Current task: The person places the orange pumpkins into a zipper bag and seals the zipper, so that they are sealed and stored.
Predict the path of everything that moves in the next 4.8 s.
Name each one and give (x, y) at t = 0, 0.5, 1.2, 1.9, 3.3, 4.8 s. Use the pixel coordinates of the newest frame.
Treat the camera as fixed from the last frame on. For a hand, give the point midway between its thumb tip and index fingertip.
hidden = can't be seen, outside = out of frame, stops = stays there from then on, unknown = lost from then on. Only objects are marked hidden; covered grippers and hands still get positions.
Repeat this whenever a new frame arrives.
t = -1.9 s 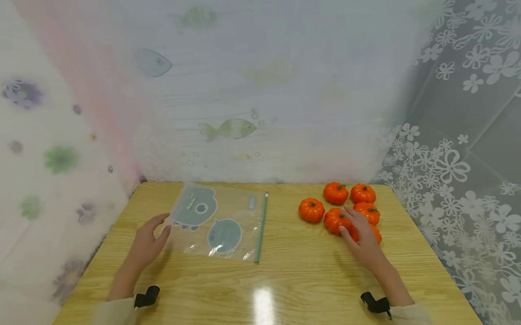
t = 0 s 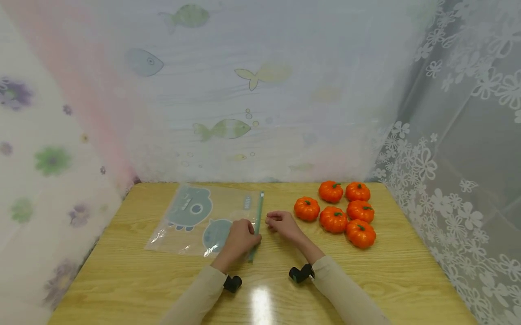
clear zipper bag with green seal: (209, 221) (210, 222) (213, 224) (221, 219) (249, 204) (237, 209)
left hand: (254, 235) (252, 234) (251, 230) (240, 212) (237, 175) (224, 176)
right hand: (264, 218) (260, 216) (260, 214) (253, 204) (272, 178) (274, 185)

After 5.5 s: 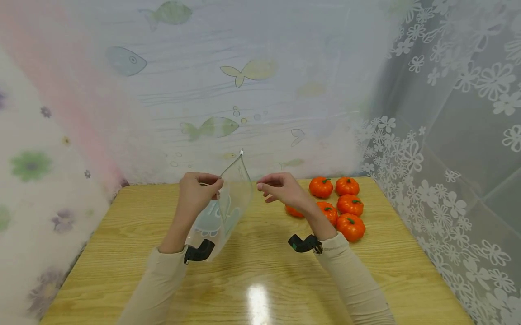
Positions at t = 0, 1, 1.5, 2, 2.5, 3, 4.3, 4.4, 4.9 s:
small orange pumpkin: (296, 209) (296, 209) (296, 209) (296, 209) (299, 203) (295, 199) (295, 198) (295, 196) (278, 194)
right hand: (256, 186) (276, 196) (288, 207) (295, 204) (300, 205) (297, 200) (295, 196) (294, 194) (277, 191)

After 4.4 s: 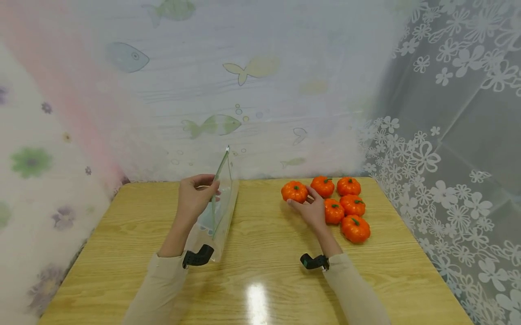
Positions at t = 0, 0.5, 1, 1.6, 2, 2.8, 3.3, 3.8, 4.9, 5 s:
clear zipper bag with green seal: (215, 209) (215, 210) (216, 210) (218, 210) (217, 210) (222, 211) (224, 216) stops
small orange pumpkin: (294, 193) (276, 190) (259, 179) (241, 172) (242, 174) (251, 187) (247, 197) (252, 197) (245, 196) (244, 195)
left hand: (216, 180) (217, 180) (220, 181) (223, 180) (224, 179) (227, 178) (229, 181) (230, 182) (226, 179) (226, 179)
right hand: (294, 192) (276, 188) (261, 179) (245, 170) (243, 172) (248, 185) (244, 194) (248, 195) (242, 191) (242, 191)

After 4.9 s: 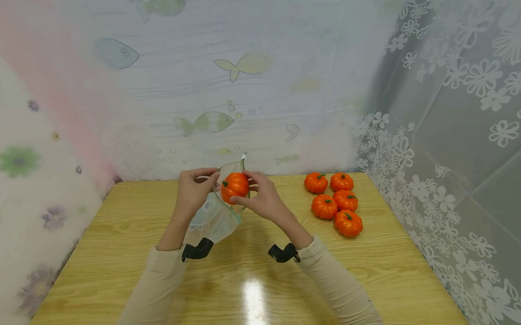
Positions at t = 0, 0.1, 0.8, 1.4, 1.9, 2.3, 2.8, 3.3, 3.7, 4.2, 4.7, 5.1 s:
clear zipper bag with green seal: (217, 208) (217, 208) (217, 208) (216, 207) (216, 206) (215, 206) (209, 212) (204, 200) (205, 189) (198, 195) stops
small orange pumpkin: (235, 189) (234, 188) (231, 189) (226, 201) (224, 203) (221, 205) (218, 212) (211, 199) (210, 185) (201, 197) (199, 216) (200, 216)
left hand: (218, 173) (218, 173) (218, 173) (215, 171) (213, 170) (209, 171) (204, 177) (194, 163) (186, 150) (183, 159) stops
right hand: (234, 185) (233, 185) (229, 190) (224, 193) (242, 180) (279, 193) (319, 216) (353, 217) (358, 219) (348, 223) stops

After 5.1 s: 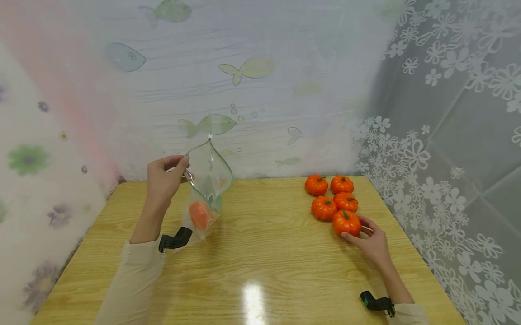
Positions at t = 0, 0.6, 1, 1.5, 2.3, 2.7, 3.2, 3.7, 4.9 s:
small orange pumpkin: (346, 224) (314, 231) (289, 233) (264, 229) (237, 191) (220, 180) (205, 176) (214, 180) (216, 184)
left hand: (186, 159) (186, 161) (184, 161) (185, 162) (189, 164) (192, 164) (193, 164) (195, 163) (202, 164)
right hand: (348, 223) (317, 231) (294, 233) (270, 229) (244, 192) (229, 180) (215, 175) (218, 178) (215, 182)

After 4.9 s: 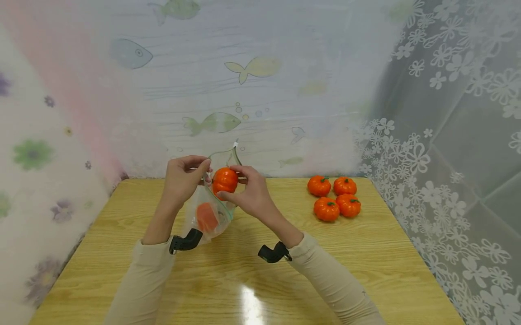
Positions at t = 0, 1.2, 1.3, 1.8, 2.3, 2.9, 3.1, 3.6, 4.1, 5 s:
clear zipper bag with green seal: (211, 201) (214, 192) (212, 191) (207, 182) (199, 169) (194, 176) (193, 178) (193, 181) (202, 209) (203, 215)
small orange pumpkin: (207, 218) (205, 217) (203, 216) (200, 211) (194, 200) (188, 206) (187, 208) (189, 208) (202, 240) (204, 246)
small orange pumpkin: (225, 181) (214, 204) (212, 203) (208, 195) (201, 190) (196, 198) (196, 199) (198, 203) (210, 235) (213, 240)
small orange pumpkin: (326, 209) (326, 209) (326, 209) (326, 209) (326, 209) (326, 209) (321, 205) (322, 205) (337, 216) (305, 227)
left hand: (209, 162) (198, 154) (196, 154) (187, 144) (180, 131) (174, 138) (174, 139) (175, 145) (179, 172) (183, 186)
right hand: (222, 180) (241, 170) (251, 171) (287, 198) (313, 205) (329, 210) (327, 210) (326, 207) (334, 213) (303, 224)

